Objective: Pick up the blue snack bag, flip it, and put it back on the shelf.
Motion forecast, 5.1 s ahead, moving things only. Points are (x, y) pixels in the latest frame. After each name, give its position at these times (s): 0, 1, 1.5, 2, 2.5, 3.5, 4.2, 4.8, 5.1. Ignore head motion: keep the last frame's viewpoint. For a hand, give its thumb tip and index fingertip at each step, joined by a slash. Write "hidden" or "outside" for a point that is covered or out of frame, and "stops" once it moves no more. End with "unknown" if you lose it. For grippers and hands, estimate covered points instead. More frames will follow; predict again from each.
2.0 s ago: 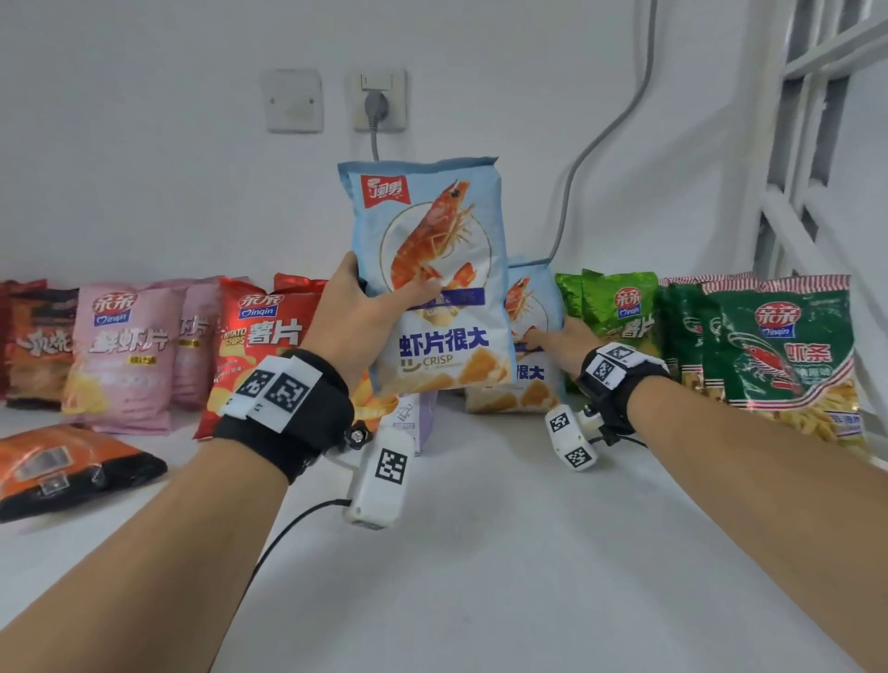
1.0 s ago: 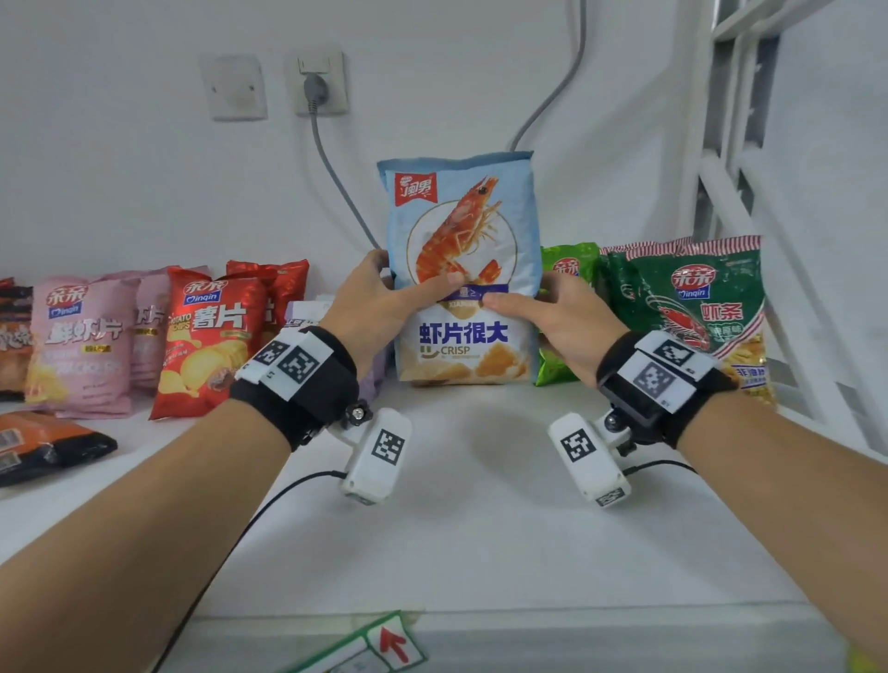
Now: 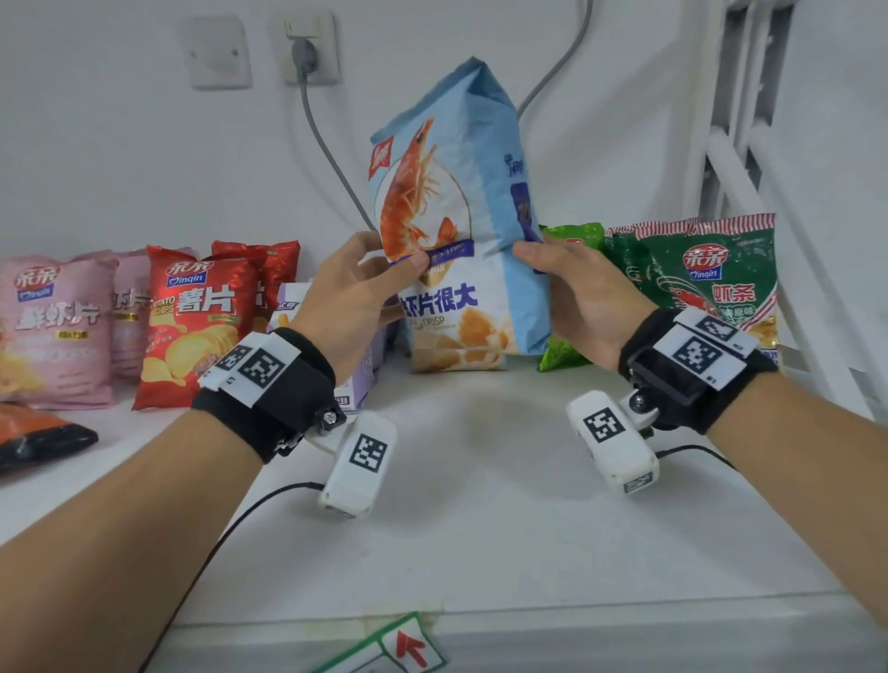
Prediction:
light blue shrimp crisp bag: (461, 222) (459, 264) (458, 256) (475, 265) (464, 244) (473, 261) (476, 265) (492, 307) (472, 278)
left hand: (418, 258)/(407, 248) (438, 271)/(437, 254) (448, 267)/(425, 246) (460, 295)/(444, 260) (446, 258)/(403, 247) (454, 246)/(456, 256) (450, 266)/(445, 276) (427, 264)/(449, 303) (440, 265)/(443, 279)
right hand: (511, 251)/(487, 246) (486, 279)/(471, 282) (485, 266)/(489, 250) (483, 284)/(482, 269) (483, 280)/(495, 257) (486, 266)/(499, 250) (495, 262)/(482, 282) (504, 283)/(511, 315) (498, 272)/(494, 286)

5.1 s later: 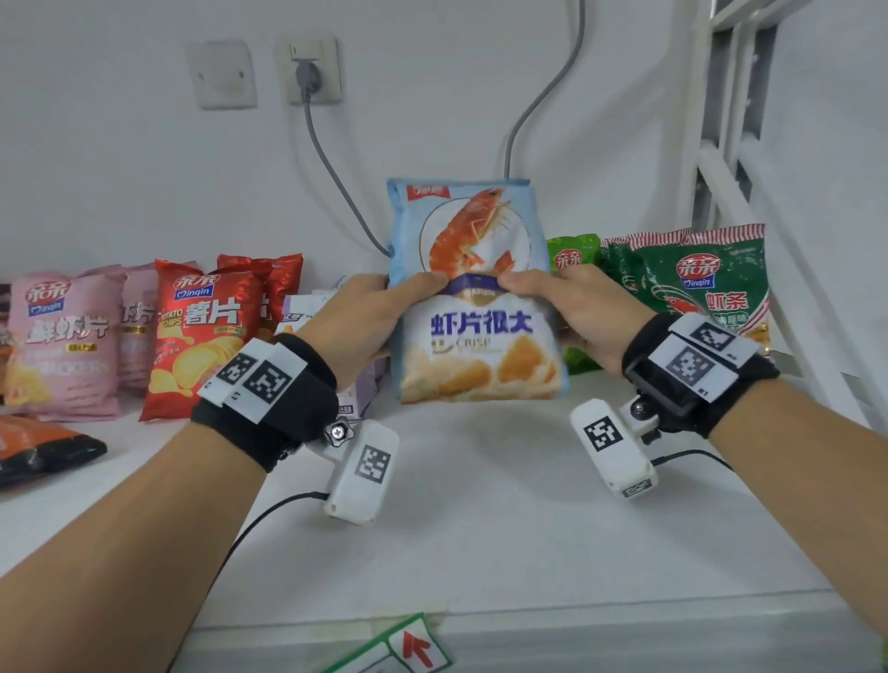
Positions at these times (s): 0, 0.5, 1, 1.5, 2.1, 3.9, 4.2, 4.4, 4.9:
light blue shrimp crisp bag: (472, 289) (511, 263) (466, 310) (478, 296) (478, 286) (491, 311) (498, 306) (463, 364) (463, 364)
light blue shrimp crisp bag: (439, 227) (439, 227) (439, 227) (439, 227) (439, 237) (500, 190) (507, 206) (520, 235) (463, 302)
left hand: (441, 277)/(444, 290) (454, 323)/(450, 236) (460, 333)/(454, 287) (457, 323)/(453, 289) (465, 320)/(457, 286) (428, 311)/(413, 282) (425, 280)/(397, 255) (410, 214)/(405, 215) (445, 281)/(439, 269)
right hand: (497, 283)/(493, 296) (508, 307)/(518, 256) (495, 319)/(493, 282) (490, 196)/(496, 196) (457, 224)/(461, 218) (539, 95)/(534, 91) (548, 120)/(543, 121) (552, 137)/(547, 139) (493, 214)/(499, 216)

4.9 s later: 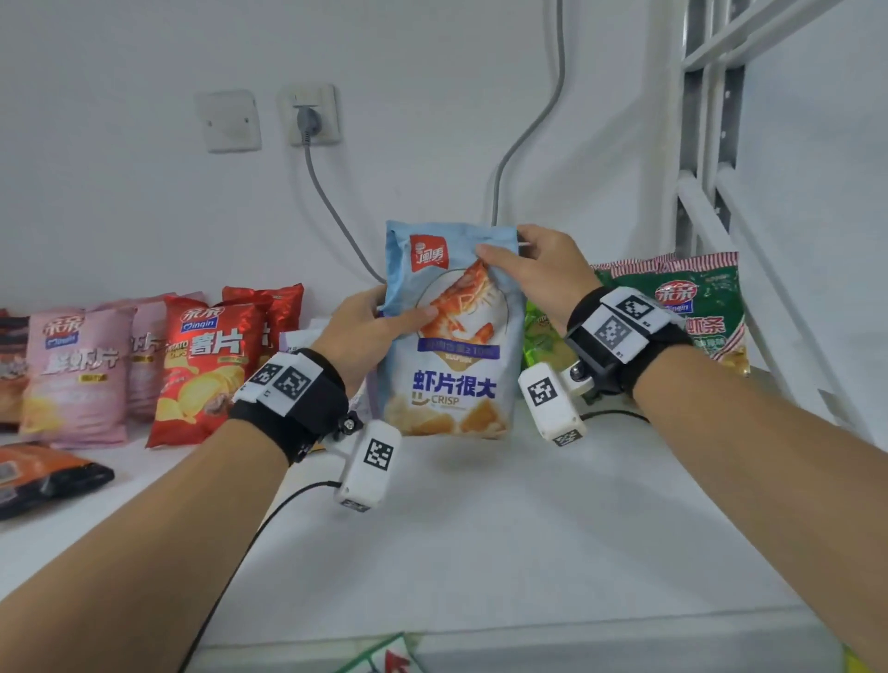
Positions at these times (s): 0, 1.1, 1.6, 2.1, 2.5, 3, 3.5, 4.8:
light blue shrimp crisp bag: (451, 330) (433, 291) (437, 281) (451, 284) (437, 260) (448, 272) (420, 264) (446, 283)
left hand: (433, 312)/(429, 299) (405, 309)/(375, 304) (421, 286)/(419, 290) (397, 261)/(432, 282) (414, 299)/(405, 285) (430, 312)/(414, 299) (430, 287)/(401, 287) (419, 304)/(420, 302)
right hand: (477, 249)/(483, 249) (454, 321)/(451, 321) (463, 291)/(444, 301) (455, 307)/(470, 289) (466, 295)/(471, 282) (457, 311)/(459, 298) (443, 319)/(455, 304) (475, 303)/(468, 304)

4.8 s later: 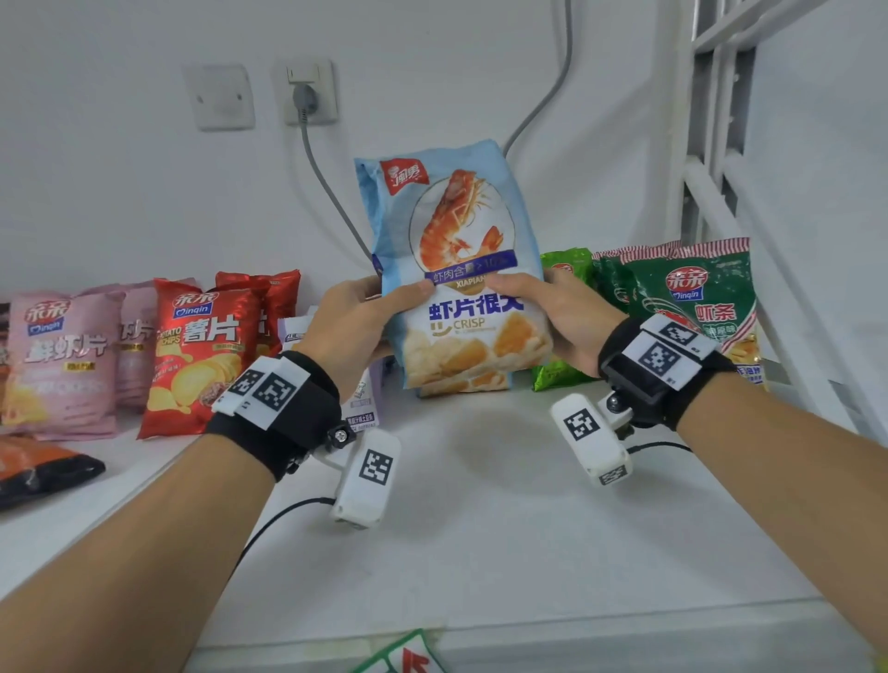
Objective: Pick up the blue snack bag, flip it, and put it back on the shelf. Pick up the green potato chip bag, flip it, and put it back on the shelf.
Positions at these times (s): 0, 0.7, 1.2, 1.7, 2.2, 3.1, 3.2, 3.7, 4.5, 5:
light blue shrimp crisp bag: (455, 266) (471, 326) (479, 280) (485, 269) (482, 315) (468, 326) (469, 326) (466, 322) (498, 348) (498, 348)
green potato chip bag: (566, 298) (566, 298) (566, 298) (566, 298) (578, 313) (552, 319) (553, 320) (573, 247) (628, 233) (559, 273)
left hand: (427, 288)/(426, 287) (410, 295)/(429, 312) (421, 322)/(419, 275) (441, 317)/(424, 264) (444, 328)/(431, 308) (466, 359)/(416, 327) (465, 355)/(416, 325) (451, 353)/(407, 329) (451, 235)/(417, 208) (498, 303)/(490, 276)
right hand: (486, 287)/(476, 289) (482, 283)/(469, 312) (485, 325)/(486, 291) (485, 310)/(494, 291) (542, 292)/(561, 282) (545, 343)/(580, 339) (548, 338)/(584, 333) (578, 267)/(588, 258) (593, 253)/(589, 251) (565, 287)/(551, 284)

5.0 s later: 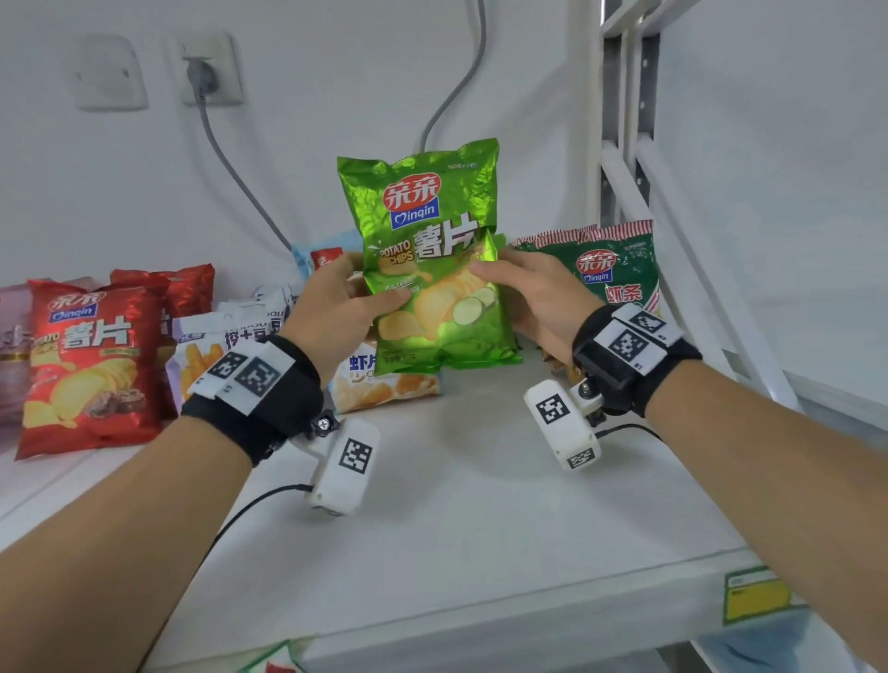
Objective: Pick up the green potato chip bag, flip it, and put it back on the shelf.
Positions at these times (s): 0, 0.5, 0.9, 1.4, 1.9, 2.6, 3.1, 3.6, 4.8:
green potato chip bag: (430, 258) (436, 244) (412, 260) (417, 278) (426, 273) (435, 243) (402, 257) (421, 270) (438, 263)
left hand: (405, 292)/(397, 265) (438, 262)/(401, 248) (430, 271)/(414, 250) (409, 249)/(404, 241) (400, 251)/(400, 243) (405, 282)/(375, 269) (415, 254)/(412, 245) (405, 262)/(411, 251) (406, 270)/(409, 255)
right hand: (470, 273)/(460, 270) (458, 269)/(467, 260) (451, 289)/(433, 273) (446, 288)/(447, 276) (448, 287)/(447, 276) (446, 269)/(429, 268) (448, 282)/(433, 270) (448, 287)/(447, 290) (465, 277)/(463, 273)

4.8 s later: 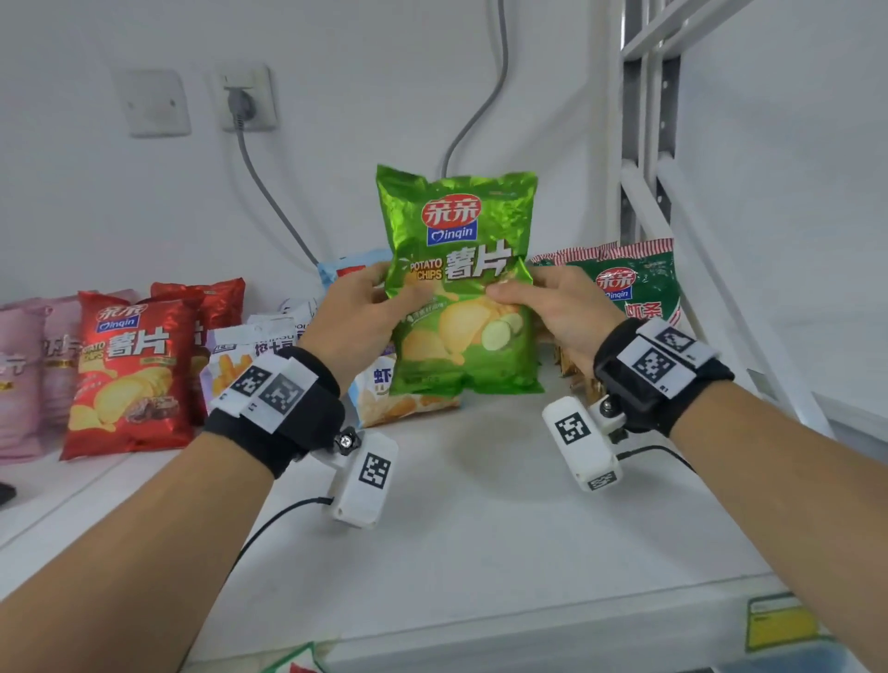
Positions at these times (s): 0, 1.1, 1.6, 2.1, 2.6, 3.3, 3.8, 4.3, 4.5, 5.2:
green potato chip bag: (459, 280) (538, 225) (612, 157) (604, 154) (608, 151) (522, 209) (489, 256) (484, 293) (486, 295) (490, 305)
green potato chip bag: (512, 309) (512, 309) (519, 293) (513, 296) (504, 181) (379, 80) (336, 105) (365, 241) (365, 260) (361, 271)
left hand: (428, 287)/(431, 273) (481, 228)/(475, 228) (493, 263)/(491, 262) (498, 293)/(474, 286) (491, 199)/(455, 196) (397, 96)/(349, 107) (348, 107)/(329, 116) (380, 240)/(367, 232) (387, 261)/(366, 250) (388, 272)/(363, 257)
right hand: (485, 295)/(483, 290) (547, 243)/(555, 219) (612, 176)/(618, 159) (610, 177)/(614, 160) (611, 171)/(616, 156) (531, 219)/(559, 201) (513, 260)/(521, 253) (512, 294)/(513, 289) (508, 297)/(506, 301) (493, 290)/(547, 271)

